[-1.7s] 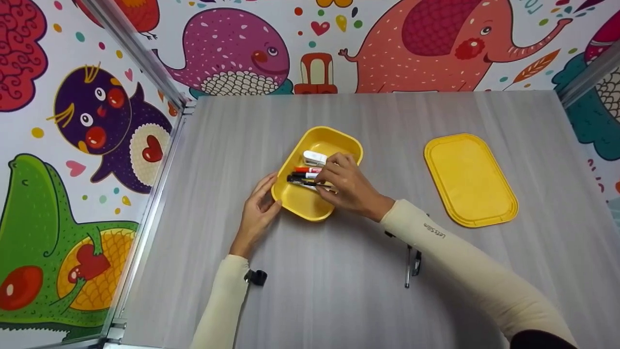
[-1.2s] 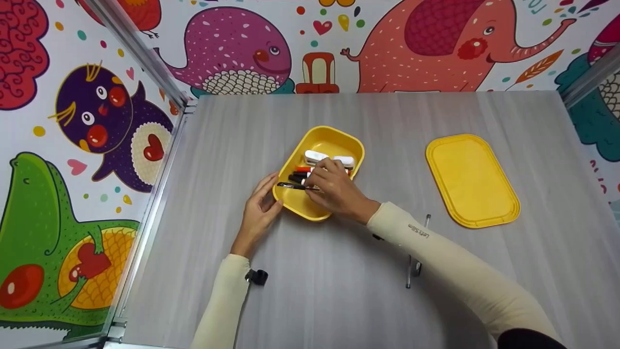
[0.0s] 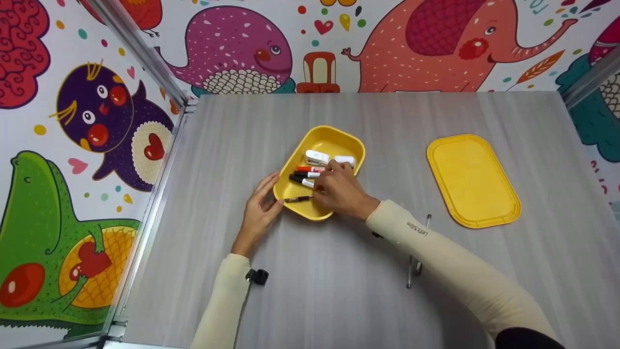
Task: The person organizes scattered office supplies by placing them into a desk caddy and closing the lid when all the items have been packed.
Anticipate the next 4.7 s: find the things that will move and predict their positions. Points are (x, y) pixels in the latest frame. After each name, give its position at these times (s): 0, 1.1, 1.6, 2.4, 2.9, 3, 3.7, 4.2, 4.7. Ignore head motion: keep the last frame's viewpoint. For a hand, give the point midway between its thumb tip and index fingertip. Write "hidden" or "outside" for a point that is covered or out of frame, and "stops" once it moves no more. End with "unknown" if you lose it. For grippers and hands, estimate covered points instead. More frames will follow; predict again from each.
right hand: (315, 197) (333, 188) (345, 191) (378, 200) (396, 213) (397, 216) (412, 237) (420, 244) (422, 248)

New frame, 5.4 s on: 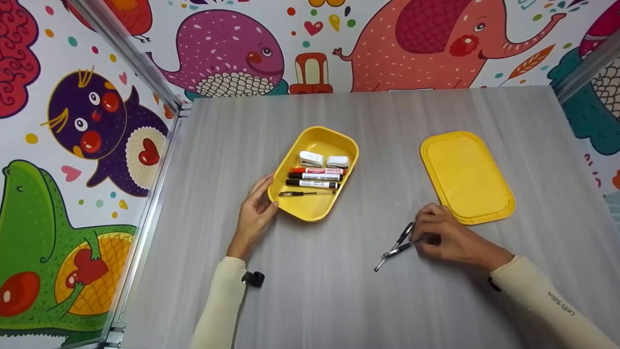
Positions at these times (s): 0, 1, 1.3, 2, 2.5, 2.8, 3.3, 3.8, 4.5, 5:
black capped ballpoint pen: (412, 243) (395, 225) (389, 220) (375, 213) (360, 205) (351, 201) (337, 197) (316, 192) (305, 191) (304, 193)
right hand: (416, 249) (399, 232) (393, 229) (378, 221) (362, 212) (355, 208) (340, 203) (321, 198) (309, 196) (308, 199)

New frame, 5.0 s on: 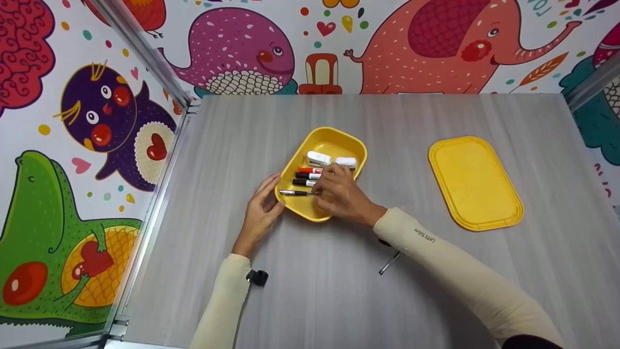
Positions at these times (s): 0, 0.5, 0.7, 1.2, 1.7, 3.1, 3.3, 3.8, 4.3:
right hand: (314, 200) (313, 202) (313, 202) (313, 203) (322, 201) (370, 219) (376, 219) (388, 224) (392, 234)

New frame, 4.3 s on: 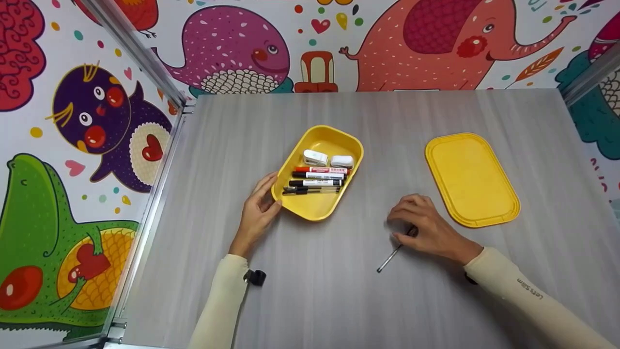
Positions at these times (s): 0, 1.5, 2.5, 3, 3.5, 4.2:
black capped ballpoint pen: (398, 248) (397, 248) (384, 244) (376, 231) (366, 216) (347, 199)
right hand: (390, 232) (402, 247) (392, 248) (385, 239) (373, 224) (357, 206)

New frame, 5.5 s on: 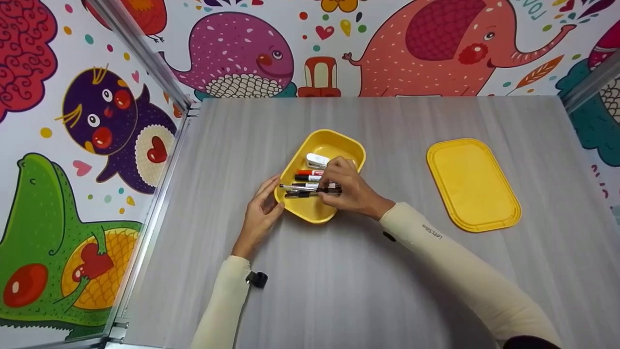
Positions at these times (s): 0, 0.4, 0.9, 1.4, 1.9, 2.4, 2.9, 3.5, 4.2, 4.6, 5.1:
black capped ballpoint pen: (311, 188) (308, 191) (306, 197) (306, 200) (309, 199) stops
right hand: (321, 196) (316, 199) (315, 203) (315, 206) (316, 204) (327, 198) (344, 200) (384, 198) (408, 200) (415, 203) (421, 198)

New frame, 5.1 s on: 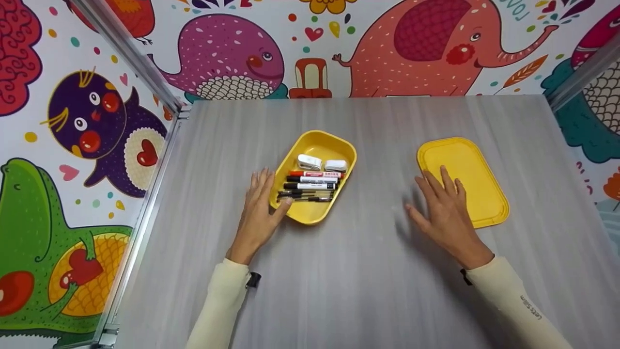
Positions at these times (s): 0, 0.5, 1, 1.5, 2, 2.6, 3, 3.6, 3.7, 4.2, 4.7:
yellow plastic lid: (463, 183) (463, 183) (463, 183) (463, 183) (463, 183) (464, 183) (462, 184) (457, 185) (454, 185) (436, 181) (427, 171)
left hand: (282, 190) (310, 185) (349, 198) (388, 215) (407, 224) (437, 231) (443, 236) (431, 229) (427, 228) (407, 231) (392, 217)
right hand: (412, 197) (414, 198) (438, 197) (471, 200) (490, 204) (498, 209) (495, 210) (495, 212) (491, 212) (473, 206) (462, 199)

